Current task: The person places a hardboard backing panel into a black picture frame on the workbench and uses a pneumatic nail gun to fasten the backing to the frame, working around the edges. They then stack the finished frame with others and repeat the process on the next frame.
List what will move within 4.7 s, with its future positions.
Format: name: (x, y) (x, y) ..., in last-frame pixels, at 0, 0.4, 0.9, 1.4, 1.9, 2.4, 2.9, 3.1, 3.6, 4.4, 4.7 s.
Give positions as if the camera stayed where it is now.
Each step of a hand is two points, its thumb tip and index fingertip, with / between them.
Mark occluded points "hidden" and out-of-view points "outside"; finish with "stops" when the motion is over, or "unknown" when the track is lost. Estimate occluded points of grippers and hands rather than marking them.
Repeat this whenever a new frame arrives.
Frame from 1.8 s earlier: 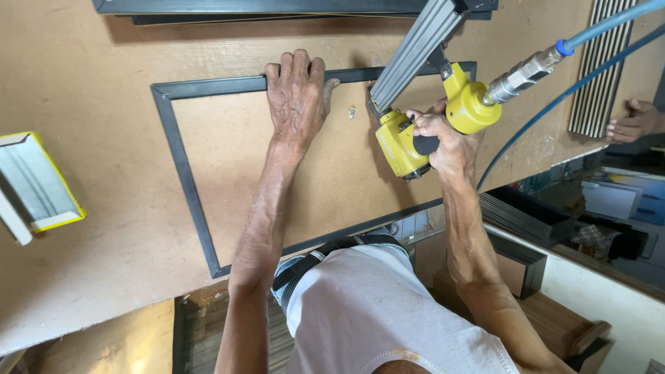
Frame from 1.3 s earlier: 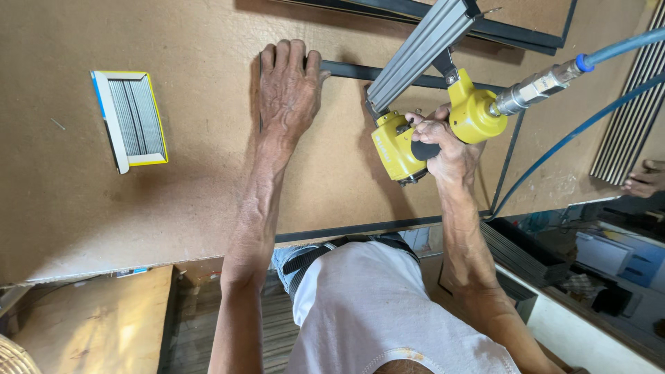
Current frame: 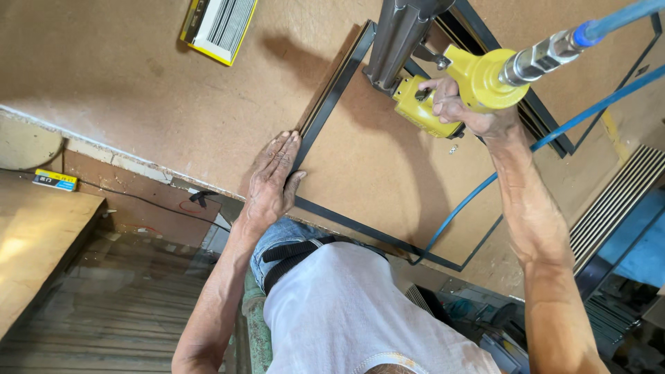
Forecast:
yellow pneumatic nail gun with blue hose: (439, 78) (443, 81) (389, 146) (393, 166) (401, 242) (400, 237) (445, 261) (450, 264) (456, 262) (489, 282) (490, 283)
left hand: (304, 174)/(297, 137) (305, 169)/(300, 135) (309, 164)/(304, 132) (312, 162)/(305, 129) (325, 223)/(335, 169) (322, 213)/(333, 171) (354, 225)/(368, 196) (367, 237)/(378, 205) (365, 227)/(378, 202) (406, 252)/(421, 218) (403, 250)/(419, 217)
right hand: (439, 105)/(447, 105) (442, 113)/(449, 112) (398, 179)/(404, 176) (395, 197)/(400, 184) (413, 260)/(422, 248) (425, 264)/(423, 252) (462, 281)/(463, 269) (467, 282)/(467, 272) (475, 284)/(474, 273) (505, 297)/(507, 288) (504, 296)/(506, 286)

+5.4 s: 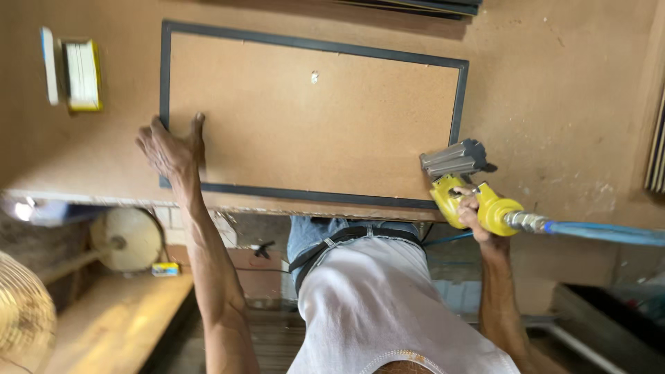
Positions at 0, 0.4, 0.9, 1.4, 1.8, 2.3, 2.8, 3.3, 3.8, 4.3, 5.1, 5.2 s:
yellow pneumatic nail gun with blue hose: (465, 187) (468, 200) (490, 204) (496, 220) (528, 243) (457, 201) (409, 153) (407, 156) (406, 158) (405, 107) (415, 88) (415, 89)
black picture frame with hardboard backing: (312, 116) (317, 124) (302, 29) outside outside stops
left hand: (205, 120)/(157, 119) (183, 104)/(179, 123) outside outside outside (379, 228)/(402, 174) (352, 171)/(368, 143) (349, 171)/(364, 143) (350, 174)/(363, 147) (359, 142)/(363, 105) (366, 118)/(373, 78) (368, 118)/(374, 78)
right hand: (464, 209)/(473, 208) (457, 216)/(468, 212) (490, 217)/(493, 222) (491, 235)/(496, 236) (519, 253)/(540, 255) (465, 207)/(484, 199) (388, 142)/(402, 142) (391, 148)/(406, 147) (390, 151)/(406, 148) (379, 104)/(410, 101) (383, 76)/(416, 74) (386, 76)/(415, 74)

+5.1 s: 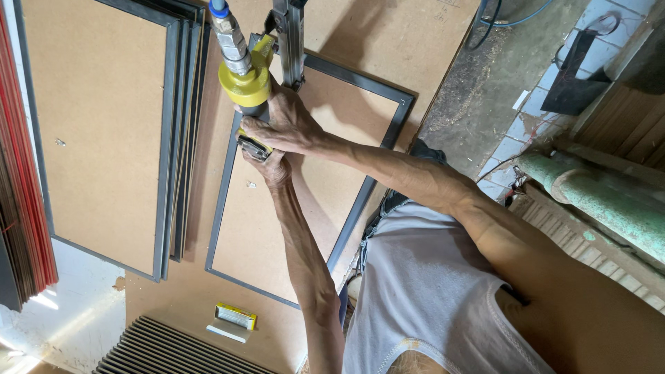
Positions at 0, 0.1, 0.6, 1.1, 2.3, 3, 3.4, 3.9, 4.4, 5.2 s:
yellow pneumatic nail gun with blue hose: (262, 83) (262, 84) (304, 104) (346, 57) (278, 120) (258, 142) (261, 138) (238, 209) (229, 222) (211, 261)
left hand: (281, 148)/(249, 122) (282, 147)/(250, 121) (257, 165)/(224, 158) (246, 172)/(235, 174) (256, 163)/(245, 170) (258, 155)/(248, 157) (238, 223)/(226, 220) (243, 212)/(236, 210) (244, 215)/(235, 207) (310, 273)/(287, 278)
right hand: (242, 123)/(246, 81) (242, 123)/(245, 84) (305, 138)/(291, 118) (350, 67)/(354, 61) (293, 131)/(291, 125) (271, 148)/(263, 140) (271, 141)/(261, 128) (248, 214)/(239, 207) (239, 228)/(229, 221) (225, 262)/(217, 261)

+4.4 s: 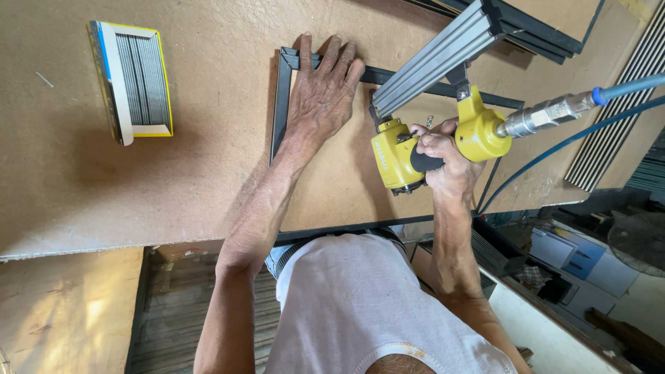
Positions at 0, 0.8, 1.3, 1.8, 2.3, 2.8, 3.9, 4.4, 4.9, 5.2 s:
yellow pneumatic nail gun with blue hose: (434, 123) (364, 87) (348, 146) (340, 157) (410, 117) (458, 47) (390, 221) (424, 217) (442, 219) (456, 217)
left hand: (341, 81)/(352, 67) (289, 192)/(264, 164) (291, 184)/(267, 158) (289, 177)/(267, 154) (313, 215)/(277, 173) (325, 222)/(291, 164) (325, 220)/(305, 165) (327, 219)/(315, 166) (347, 212)/(350, 168) (356, 216)/(356, 168)
right hand: (435, 140)/(446, 129) (376, 116)/(392, 114) (365, 173)/(377, 168) (358, 183)/(371, 184) (426, 137)/(432, 133) (458, 65)/(466, 66) (419, 233)/(413, 226) (447, 232)/(443, 222) (466, 230)/(461, 222) (479, 230)/(476, 221)

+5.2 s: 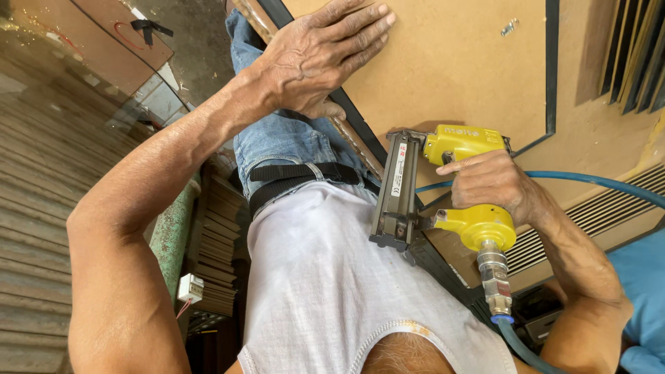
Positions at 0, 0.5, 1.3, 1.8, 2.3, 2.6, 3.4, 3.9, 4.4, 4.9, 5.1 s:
yellow pneumatic nail gun with blue hose: (445, 189) (467, 230) (491, 212) (460, 207) (448, 202) (454, 208) (445, 210) (436, 209) (433, 223) (419, 219) (412, 216)
black picture frame with hardboard backing: (442, 52) (442, 52) (442, 52) (442, 52) (420, 44) (513, 15) outside outside stops
left hand: (323, 112)/(386, 32) (363, 156)/(422, 101) (371, 146)/(415, 84) outside outside outside unknown
right hand: (459, 221)/(464, 209) (478, 256)/(480, 245) (481, 223)/(490, 223) (449, 207)/(461, 211) (442, 203)/(453, 209) (449, 208)/(455, 211) (437, 212)/(444, 214) (427, 208)/(433, 213) (431, 228)/(439, 230) (419, 218)/(420, 220) (408, 215)/(412, 214)

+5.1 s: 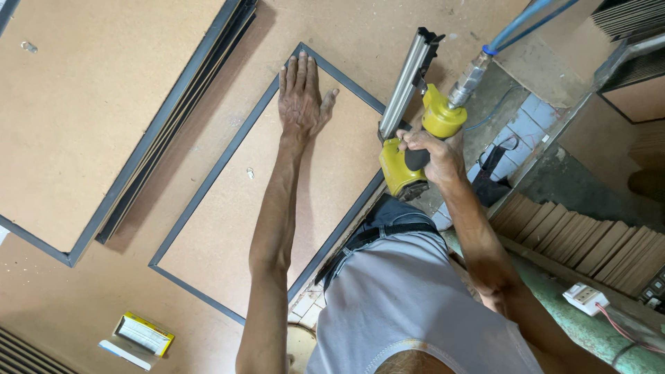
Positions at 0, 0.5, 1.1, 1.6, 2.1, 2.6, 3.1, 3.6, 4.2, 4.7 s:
yellow pneumatic nail gun with blue hose: (416, 130) (374, 142) (342, 128) (344, 132) (346, 134) (287, 90) (294, 90) (297, 95) (386, 84) (336, 71)
left hand: (338, 88)/(310, 57) (352, 191)/(339, 154) (336, 183)/(319, 158) (337, 182)/(314, 152) (339, 186)/(315, 154) (295, 146)/(269, 116) (297, 144)/(269, 116) (301, 152)/(273, 123) (241, 159)/(226, 162) (254, 160)/(235, 164)
right hand: (414, 138)/(414, 129) (359, 133)/(359, 127) (318, 151)/(334, 127) (324, 151)/(338, 128) (325, 152)/(336, 132) (265, 112)/(284, 86) (265, 109)/(277, 87) (272, 115)/(281, 94) (387, 83)/(397, 77) (345, 72)/(345, 69)

